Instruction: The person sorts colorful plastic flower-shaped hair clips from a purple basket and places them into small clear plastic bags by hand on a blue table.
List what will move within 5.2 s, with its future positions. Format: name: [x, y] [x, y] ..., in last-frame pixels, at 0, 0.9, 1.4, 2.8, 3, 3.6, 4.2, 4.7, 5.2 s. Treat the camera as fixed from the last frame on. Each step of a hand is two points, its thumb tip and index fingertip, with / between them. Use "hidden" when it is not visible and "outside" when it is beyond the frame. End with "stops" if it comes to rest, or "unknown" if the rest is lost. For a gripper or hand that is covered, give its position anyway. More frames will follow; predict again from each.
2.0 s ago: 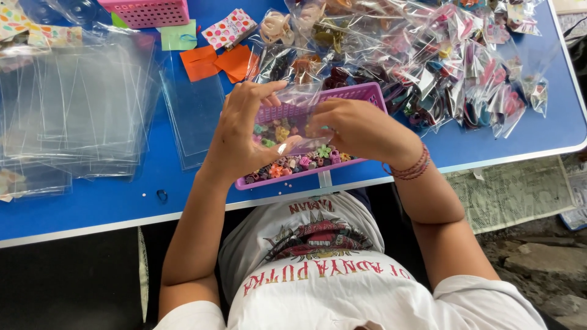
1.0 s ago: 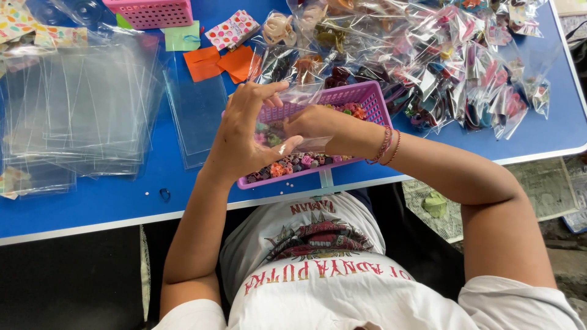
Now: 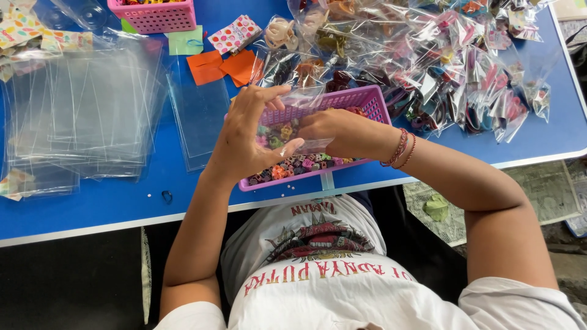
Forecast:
clear plastic bag of small hair clips: [292, 121] [292, 122] [292, 123] [292, 125] [276, 120] [209, 101] [206, 101] [273, 129] [283, 128]
left hand: [298, 141]/[290, 92] [299, 142]/[291, 92] [298, 143]/[290, 93] [299, 143]/[291, 92] [295, 147]/[278, 83] [199, 112]/[253, 70] [224, 130]/[243, 71] [296, 158]/[283, 90] [301, 160]/[290, 93]
right hand: [320, 148]/[296, 144] [312, 152]/[299, 151] [337, 144]/[327, 138] [327, 132]/[319, 132] [315, 142]/[307, 144] [297, 163]/[276, 150] [311, 147]/[295, 141] [295, 162]/[299, 159] [297, 151]/[296, 150]

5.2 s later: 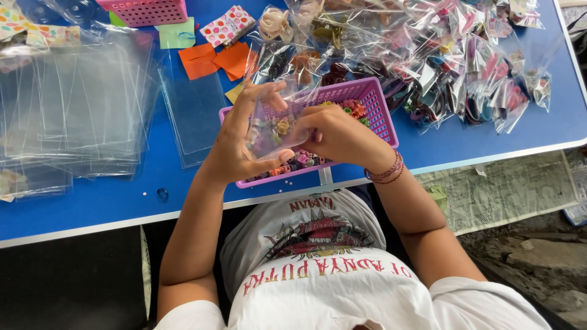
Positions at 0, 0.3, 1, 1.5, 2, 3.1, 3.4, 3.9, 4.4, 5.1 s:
left hand: [297, 153]/[284, 84] [298, 155]/[283, 87] [307, 153]/[292, 94] [295, 147]/[278, 85] [297, 148]/[280, 85] [298, 147]/[281, 87] stops
right hand: [294, 144]/[292, 144] [311, 140]/[305, 135] [324, 129]/[323, 126] [311, 124]/[296, 121] [308, 132]/[293, 136] [299, 142]/[299, 146] [303, 149]/[298, 145] [326, 123]/[323, 118] [315, 136]/[303, 136] [288, 150]/[292, 156]

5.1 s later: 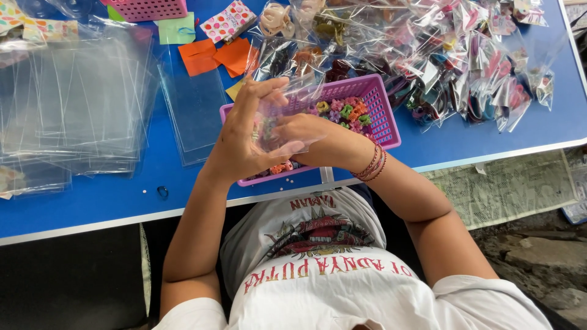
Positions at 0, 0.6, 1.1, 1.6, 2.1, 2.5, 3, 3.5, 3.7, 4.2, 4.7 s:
clear plastic bag of small hair clips: [284, 117] [287, 115] [284, 117] [287, 119] [225, 103] [255, 116] [283, 106] [291, 108] [296, 105] outside [539, 78]
left hand: [303, 145]/[287, 86] [304, 145]/[287, 85] [299, 152]/[285, 87] [307, 148]/[290, 91] [251, 116]/[268, 81] [240, 118]/[287, 96] [291, 132]/[293, 99] [296, 134]/[298, 123] [300, 131]/[302, 126] [285, 128]/[290, 113] [283, 123]/[288, 109]
right hand: [289, 147]/[293, 153] [288, 148]/[292, 151] [310, 145]/[303, 138] [326, 124]/[332, 125] [325, 118]/[326, 103] [294, 147]/[285, 127] [305, 133]/[302, 123] [303, 133]/[305, 122] [308, 130]/[311, 124] outside [523, 97]/[539, 85]

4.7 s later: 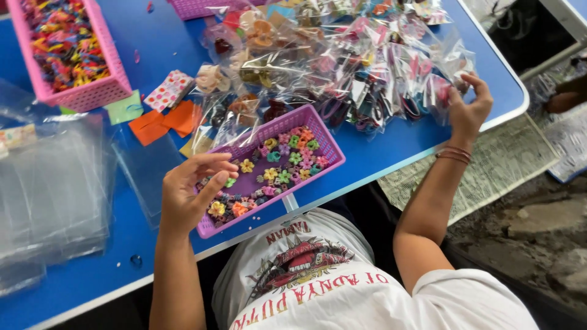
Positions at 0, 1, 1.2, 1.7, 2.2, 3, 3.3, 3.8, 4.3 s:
clear plastic bag of small hair clips: [459, 69] [417, 84] stops
clear plastic bag: hidden hidden hidden hidden hidden [23, 211] [19, 211] [16, 208] outside
stack of clear plastic bags: [48, 188] [48, 188] [48, 188] [48, 188] [65, 198] [64, 199] [50, 207] [44, 209] [28, 228]
left hand: [227, 173]/[230, 160] [151, 187]/[120, 177] [144, 187]/[129, 184] [48, 171]/outside [15, 188]/outside [32, 191]/[10, 199] outside outside outside
right hand: [452, 88]/[460, 75] [425, 86]/[420, 87] [424, 84]/[420, 87] stops

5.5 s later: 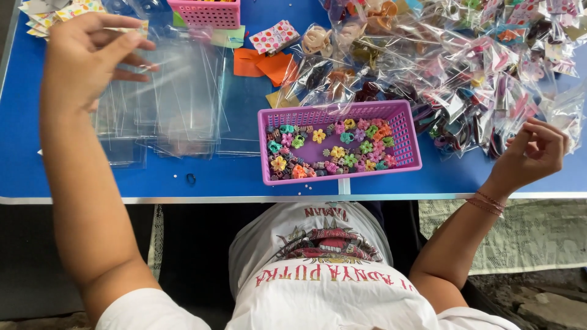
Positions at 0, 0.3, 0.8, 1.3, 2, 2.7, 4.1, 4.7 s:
clear plastic bag: [160, 87] [193, 92] [248, 101] [313, 127] [313, 126] [326, 125] [327, 128] [331, 140]
left hand: [139, 35]/[142, 30] [197, 32]/[190, 17] [253, 66]/[230, 48] [339, 157]/[344, 157] [335, 157]/[342, 153] [329, 153]/[334, 151] [358, 159]/[362, 160] [351, 161]/[360, 118]
right hand: [530, 124]/[526, 126] [531, 124]/[526, 126] [538, 125]/[535, 129] [350, 173]/[346, 178] [357, 159]/[358, 158] [355, 151]/[354, 153] [344, 155]/[344, 138] [333, 161]/[341, 137]

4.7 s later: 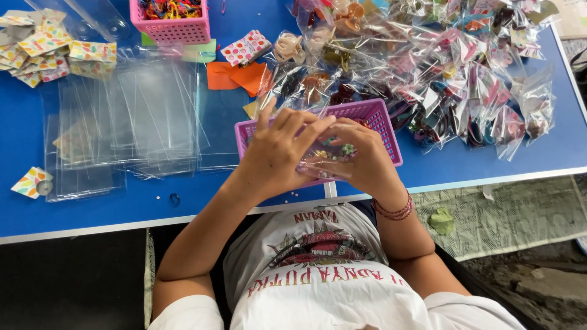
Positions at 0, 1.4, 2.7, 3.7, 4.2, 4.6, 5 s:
clear plastic bag: [307, 142] [295, 123] stops
left hand: [330, 161]/[333, 118] [298, 132]/[287, 95] [304, 137]/[291, 97] stops
right hand: [312, 163]/[317, 138] [315, 156]/[305, 143] [322, 144]/[318, 137] [344, 120]/[347, 116] [319, 162]/[324, 156] [325, 155]/[346, 160] [349, 131]/[351, 118]

